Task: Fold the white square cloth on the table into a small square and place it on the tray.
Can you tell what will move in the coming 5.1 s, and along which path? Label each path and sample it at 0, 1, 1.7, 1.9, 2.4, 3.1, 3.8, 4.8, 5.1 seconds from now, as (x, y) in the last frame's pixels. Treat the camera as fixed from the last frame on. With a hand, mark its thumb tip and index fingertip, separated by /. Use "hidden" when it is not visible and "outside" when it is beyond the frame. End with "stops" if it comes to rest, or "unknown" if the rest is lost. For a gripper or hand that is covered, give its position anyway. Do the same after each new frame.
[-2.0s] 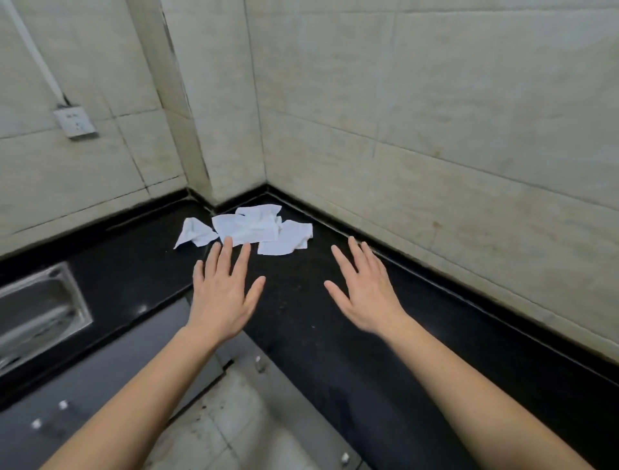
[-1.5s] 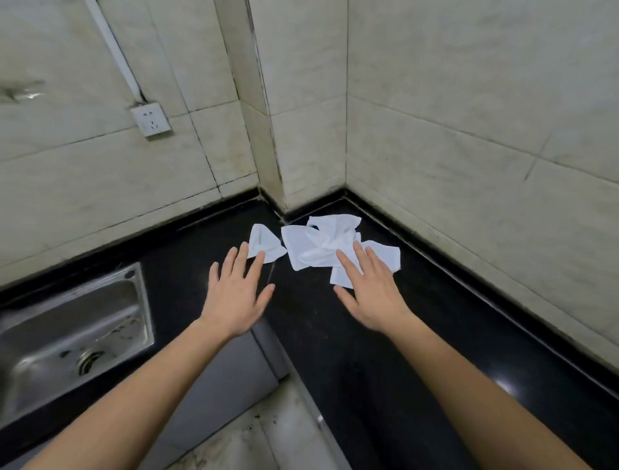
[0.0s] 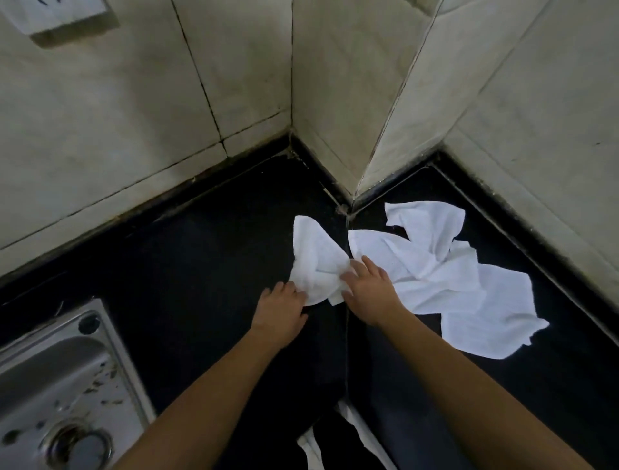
white square cloth: (317, 262) (300, 279) (241, 248) (246, 270) (259, 309) (252, 291) (248, 290) (256, 289) (253, 287)
left hand: (304, 312)/(300, 297) (235, 273)/(237, 270) (166, 243)/(166, 239) (199, 316)/(198, 309) (226, 373)/(230, 372) (200, 287)/(191, 290) (214, 292)/(195, 278) (260, 298)/(238, 269) (261, 300)/(237, 268)
right hand: (346, 292)/(343, 275) (313, 272)/(316, 260) (299, 218)/(297, 212) (311, 280)/(306, 272) (320, 329)/(313, 324) (287, 255)/(290, 250) (274, 267)/(276, 242) (281, 277)/(287, 273) (278, 262)/(282, 264)

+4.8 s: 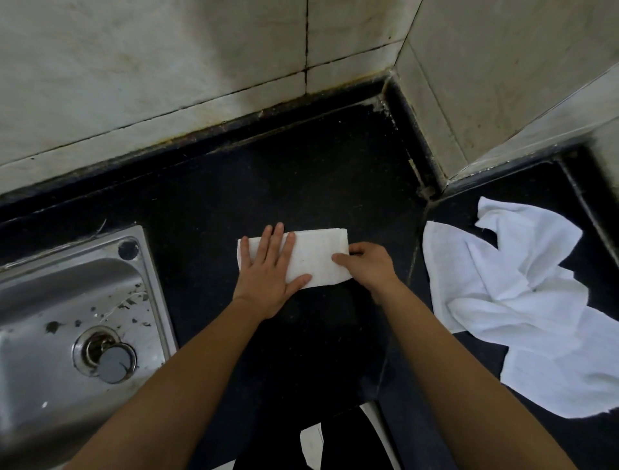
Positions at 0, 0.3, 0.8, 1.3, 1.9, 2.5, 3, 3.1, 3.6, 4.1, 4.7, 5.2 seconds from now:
white square cloth: (302, 258) (300, 256) (260, 261) (257, 265) (268, 260) (269, 261) (275, 261) (292, 257) (369, 249) (521, 295) outside hidden
left hand: (307, 273)/(289, 232) (307, 275)/(288, 231) (209, 252)/(223, 247) (213, 255)/(222, 245) (264, 278)/(248, 242) (265, 283)/(246, 244) (244, 269)/(217, 238) (236, 261)/(211, 241) (346, 221)/(359, 221) (490, 218)/(484, 228) outside unknown
right hand: (334, 254)/(341, 250) (337, 238)/(340, 240) (254, 255)/(257, 237) (278, 261)/(271, 243) (277, 264)/(290, 227) (279, 255)/(296, 222) (285, 254)/(289, 246) (297, 251)/(298, 242) (392, 242)/(381, 224) (545, 299)/(526, 270) outside unknown

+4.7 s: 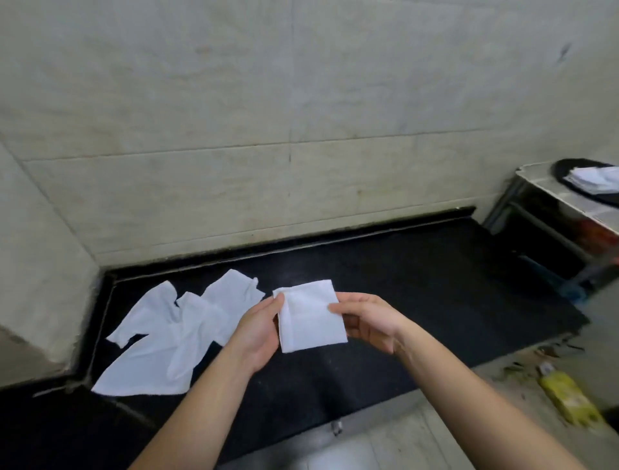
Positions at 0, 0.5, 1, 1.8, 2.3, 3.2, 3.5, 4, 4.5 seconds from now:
white square cloth: (310, 316) (556, 330) outside outside outside (615, 175) (618, 174) outside hidden
left hand: (282, 295)/(296, 295) (523, 292)/(533, 299) outside outside outside (589, 182)/(586, 179) (590, 177)/(587, 179) (599, 148)/(579, 134) (595, 218)/(568, 209)
right hand: (329, 312)/(319, 304) (571, 336)/(555, 320) outside outside outside (610, 176)/(598, 174) (614, 172)/(603, 168) (604, 147)/(593, 131) (578, 197)/(555, 171)

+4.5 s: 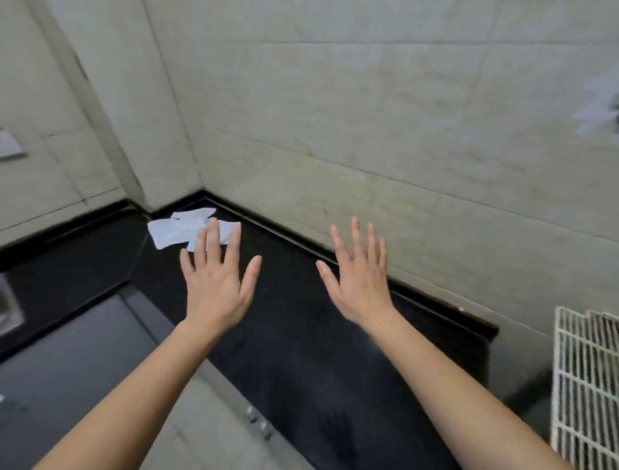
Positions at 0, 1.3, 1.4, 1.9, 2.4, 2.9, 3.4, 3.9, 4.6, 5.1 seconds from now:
white square cloth: (192, 231) (192, 231) (192, 231) (192, 231) (191, 239) (152, 214) (87, 218) (82, 220) (92, 274) (90, 272)
left hand: (255, 259)/(234, 230) (58, 215)/(46, 200) (59, 210)/(51, 195) (119, 205)/(123, 196) (154, 254)/(158, 249) (125, 196)/(126, 198) (52, 199)/(54, 200) (39, 204)/(40, 203) (51, 293)/(60, 292) (51, 276)/(49, 274)
right hand: (322, 262)/(337, 227) (108, 211)/(118, 193) (107, 205)/(122, 191) (164, 219)/(174, 205) (196, 250)/(195, 243) (155, 190)/(162, 193) (107, 197)/(100, 196) (89, 189)/(88, 189) (115, 272)/(115, 275) (110, 255)/(110, 251)

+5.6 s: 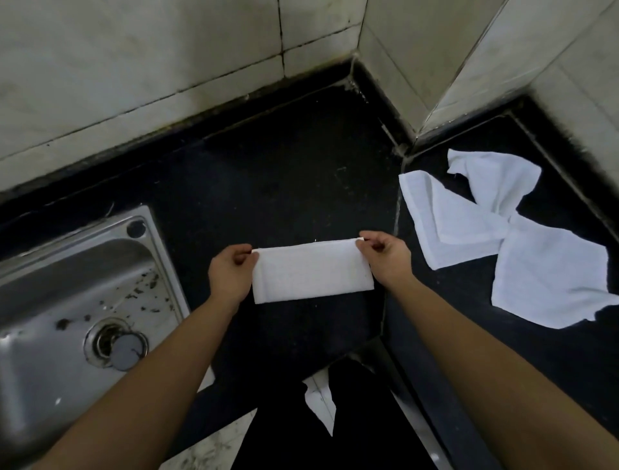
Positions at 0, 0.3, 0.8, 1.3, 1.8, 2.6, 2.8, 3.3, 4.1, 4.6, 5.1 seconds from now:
white square cloth: (311, 270) (312, 269) (313, 268) (308, 269) (314, 268) (314, 267) (294, 270) (274, 272) (280, 274) (283, 273) (292, 244)
left hand: (254, 253)/(248, 247) (256, 250)/(247, 245) (268, 275)/(254, 249) (267, 275)/(252, 247) (295, 275)/(287, 244) (293, 274)/(285, 241) (239, 262)/(229, 237) (231, 271)/(222, 248) (266, 282)/(258, 248) (265, 281)/(258, 248) (243, 225)/(251, 231)
right hand: (360, 242)/(361, 235) (363, 238)/(369, 228) (298, 244)/(299, 226) (359, 242)/(360, 226) (364, 253)/(371, 240) (355, 257)/(357, 252) (319, 255)/(323, 241) (266, 277)/(273, 262) (290, 270)/(305, 238) (294, 260)/(298, 262) (301, 230)/(302, 225)

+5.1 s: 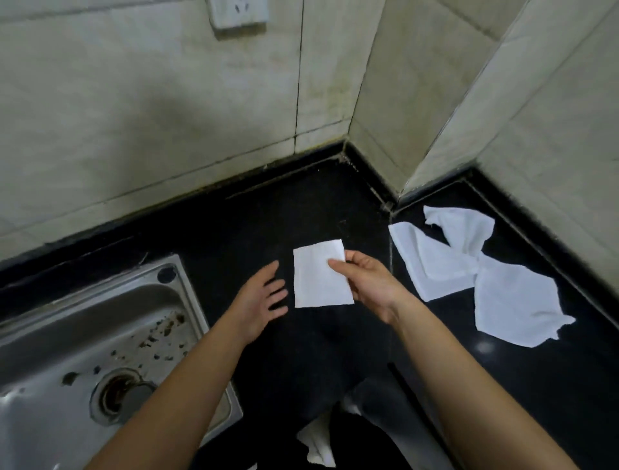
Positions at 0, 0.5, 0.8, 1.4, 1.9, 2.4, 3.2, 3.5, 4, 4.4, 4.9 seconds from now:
white square cloth: (322, 274) (378, 322) (471, 376) hidden hidden hidden hidden hidden hidden hidden hidden
left hand: (279, 262)/(278, 269) (367, 291)/(375, 299) (493, 345)/(492, 353) unknown
right hand: (330, 262)/(327, 260) (419, 319)/(403, 308) (571, 412)/(544, 387) unknown

